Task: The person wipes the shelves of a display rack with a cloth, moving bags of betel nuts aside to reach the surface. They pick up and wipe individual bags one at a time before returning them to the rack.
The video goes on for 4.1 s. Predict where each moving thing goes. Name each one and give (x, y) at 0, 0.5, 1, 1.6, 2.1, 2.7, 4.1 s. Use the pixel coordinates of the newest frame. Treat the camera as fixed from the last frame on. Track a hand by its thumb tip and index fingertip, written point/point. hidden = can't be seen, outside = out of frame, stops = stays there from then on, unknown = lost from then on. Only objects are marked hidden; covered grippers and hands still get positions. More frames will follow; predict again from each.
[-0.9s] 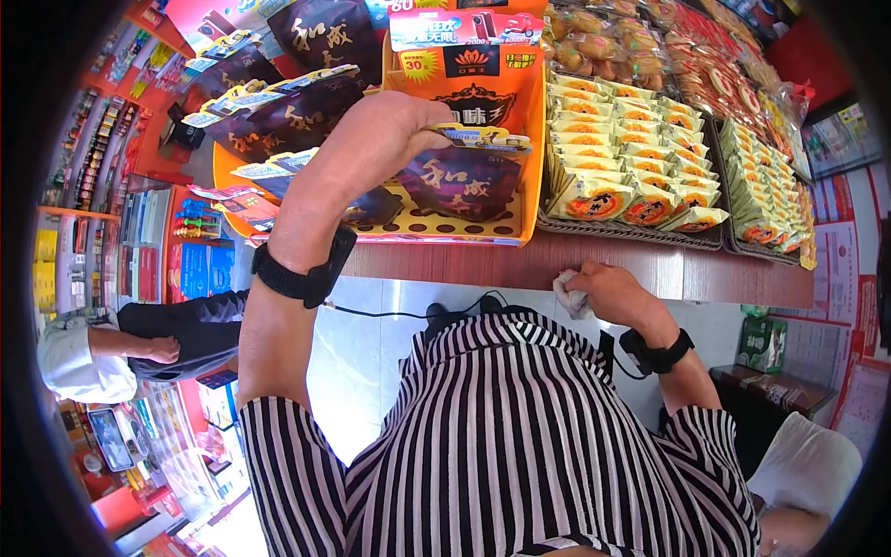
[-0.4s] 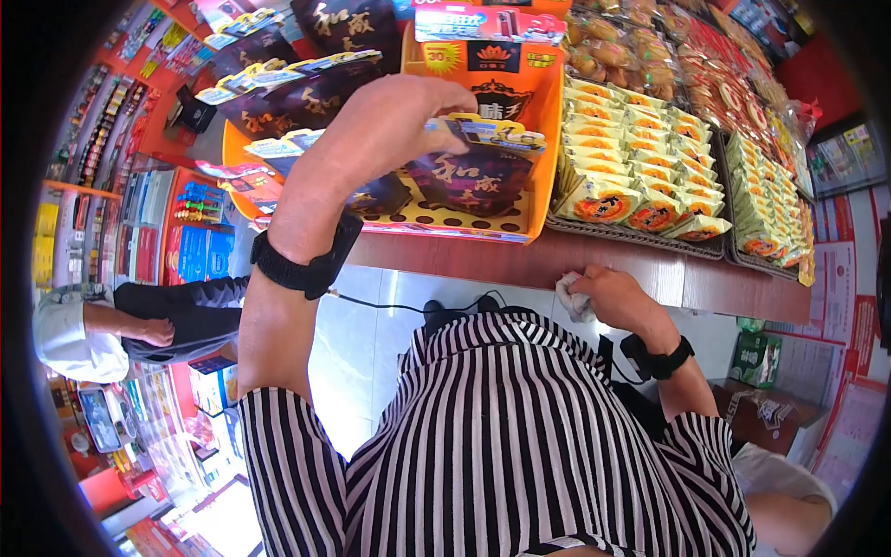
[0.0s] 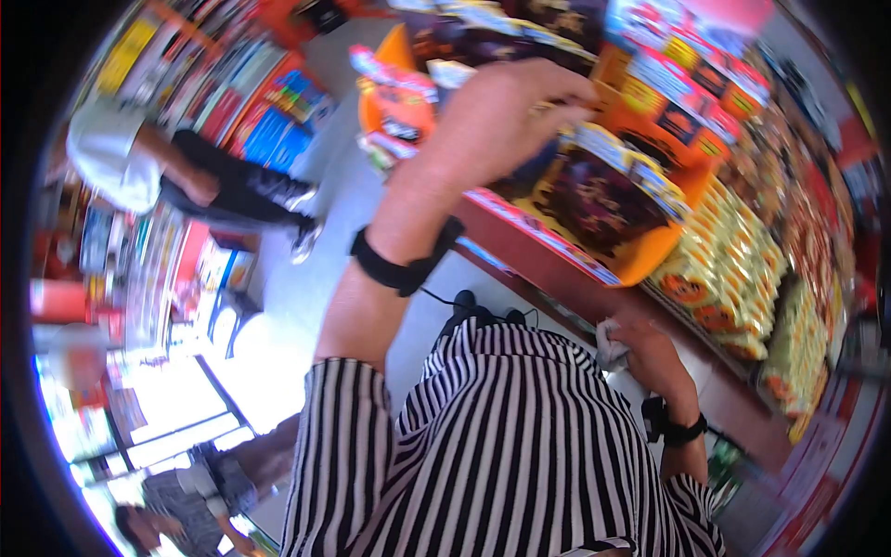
white cloth: (611, 345) (485, 296) (436, 268) (327, 288) (356, 265) (394, 187) (428, 187)
left hand: (576, 115)/(580, 94) (446, 282)/(439, 241) (416, 291)/(415, 269) (306, 259)/(326, 252) (350, 281)/(349, 248) (392, 200)/(391, 185) (433, 216)/(428, 194)
right hand: (632, 352)/(613, 336) (523, 294)/(497, 284) (454, 276)/(442, 246) (426, 288)/(422, 276) (363, 269)/(359, 271) (425, 291)/(424, 273) (507, 329)/(503, 305)

